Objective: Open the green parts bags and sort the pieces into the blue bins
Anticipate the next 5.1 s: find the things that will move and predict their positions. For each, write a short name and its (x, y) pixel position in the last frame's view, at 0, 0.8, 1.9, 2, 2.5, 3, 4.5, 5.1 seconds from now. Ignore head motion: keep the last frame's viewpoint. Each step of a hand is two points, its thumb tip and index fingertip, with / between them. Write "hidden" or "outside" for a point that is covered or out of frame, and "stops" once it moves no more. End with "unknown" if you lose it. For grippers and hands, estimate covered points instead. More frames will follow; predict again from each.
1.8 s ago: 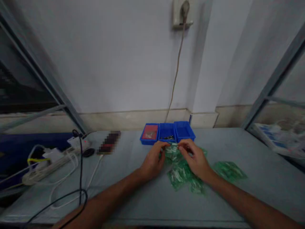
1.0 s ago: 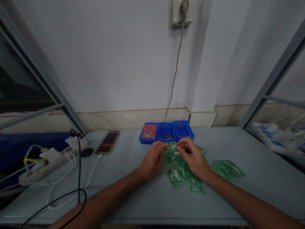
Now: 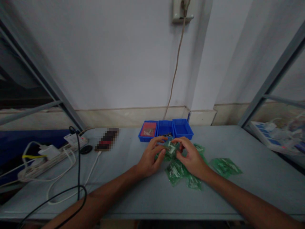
left hand: (164, 151)/(168, 152) (166, 148)/(168, 145) (166, 149)/(165, 139) (167, 150)/(165, 139) (166, 151)/(169, 142) (167, 151)/(168, 143) (166, 150)/(167, 139) (166, 151)/(166, 139)
right hand: (177, 150)/(172, 143) (177, 149)/(172, 147) (172, 154)/(170, 145) (173, 153)/(170, 148) (172, 154)/(171, 149) (173, 154)/(172, 152) (171, 150)/(176, 148) (173, 147)/(174, 149)

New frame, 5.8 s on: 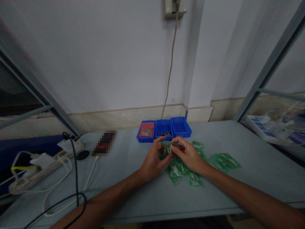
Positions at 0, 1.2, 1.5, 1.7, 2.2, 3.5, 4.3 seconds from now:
left hand: (171, 155)/(166, 138) (167, 151)/(165, 141) (168, 151)/(165, 141) (162, 147)/(163, 138) (164, 147)/(165, 145) (169, 153)/(171, 146) (162, 150)/(165, 141)
right hand: (171, 147)/(172, 147) (171, 148)/(173, 149) (171, 147)/(173, 146) (174, 143)/(176, 142) (172, 148)/(172, 147) (174, 142)/(175, 144) (173, 144)/(170, 141)

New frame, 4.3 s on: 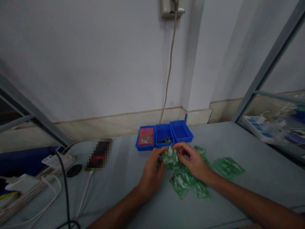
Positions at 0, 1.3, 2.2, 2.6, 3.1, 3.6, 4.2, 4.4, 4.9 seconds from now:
small green parts bag: (170, 157) (169, 155) (172, 154) (177, 154) (173, 151) (172, 155) (174, 156) (171, 155) (187, 134)
left hand: (165, 160)/(168, 150) (164, 159)/(166, 148) (168, 160)/(170, 160) (170, 166)/(176, 155) (165, 162)/(170, 154) (167, 154)/(168, 152) (165, 158)/(169, 152) (166, 154)/(167, 157) (171, 160)/(172, 155)
right hand: (177, 153)/(173, 150) (177, 156)/(171, 152) (179, 152)/(178, 153) (182, 147)/(179, 152) (178, 146)/(177, 149) (177, 152)/(175, 152) (177, 147)/(174, 151) (176, 153)/(174, 153) (193, 134)/(191, 134)

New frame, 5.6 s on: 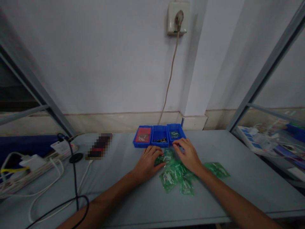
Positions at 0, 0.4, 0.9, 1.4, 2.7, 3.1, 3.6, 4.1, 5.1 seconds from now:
small green parts bag: hidden (163, 152) (164, 153) (164, 156) (164, 156) (165, 155) (170, 161) (172, 172) (173, 175)
left hand: (165, 163)/(164, 156) (160, 154)/(159, 145) (162, 156)/(162, 147) (164, 157)/(164, 157) (159, 156)/(164, 151) (164, 161)/(165, 157) (169, 168)/(170, 166) (170, 173)/(171, 175) (167, 179)/(174, 169)
right hand: (175, 145)/(172, 144) (168, 156)/(167, 156) (167, 158)/(170, 160) (166, 158)/(166, 156) (169, 155)/(165, 153) (167, 153)/(166, 150) (171, 159)/(173, 160) (179, 171)/(175, 169) (177, 175)/(174, 168)

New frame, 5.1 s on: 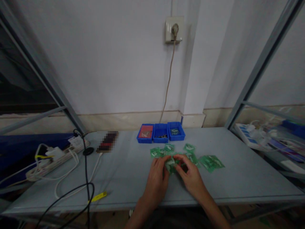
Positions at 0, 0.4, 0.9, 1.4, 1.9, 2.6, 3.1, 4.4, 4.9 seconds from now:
small green parts bag: (172, 163) (172, 161) (172, 162) (170, 156) (165, 143) (168, 144) (168, 143) (167, 145) (168, 142)
left hand: (166, 167)/(172, 158) (166, 164)/(169, 159) (168, 165)/(170, 160) (167, 154)/(166, 149) (160, 143)/(166, 141) (165, 144)/(167, 140) (166, 145)/(165, 134) (165, 143)/(164, 148) (164, 143)/(164, 145)
right hand: (175, 164)/(173, 158) (177, 160)/(178, 160) (176, 162)/(174, 159) (175, 154)/(172, 154) (169, 144)/(166, 141) (173, 142)/(169, 140) (172, 141)/(172, 143) (170, 145)/(168, 142) (170, 142)/(172, 143)

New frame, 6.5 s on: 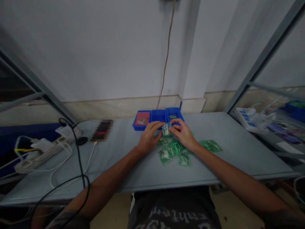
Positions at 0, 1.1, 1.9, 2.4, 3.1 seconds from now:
small green parts bag: (166, 129) (174, 123) (173, 112) (172, 115) (172, 115)
left hand: (161, 131)/(165, 124) (166, 136)/(167, 137) (166, 139)/(165, 134) (165, 140)/(164, 133) (164, 138)/(163, 130)
right hand: (169, 128)/(171, 124) (177, 120)/(178, 122) (175, 122)/(175, 111) (171, 129)/(167, 127) (169, 129)/(166, 129)

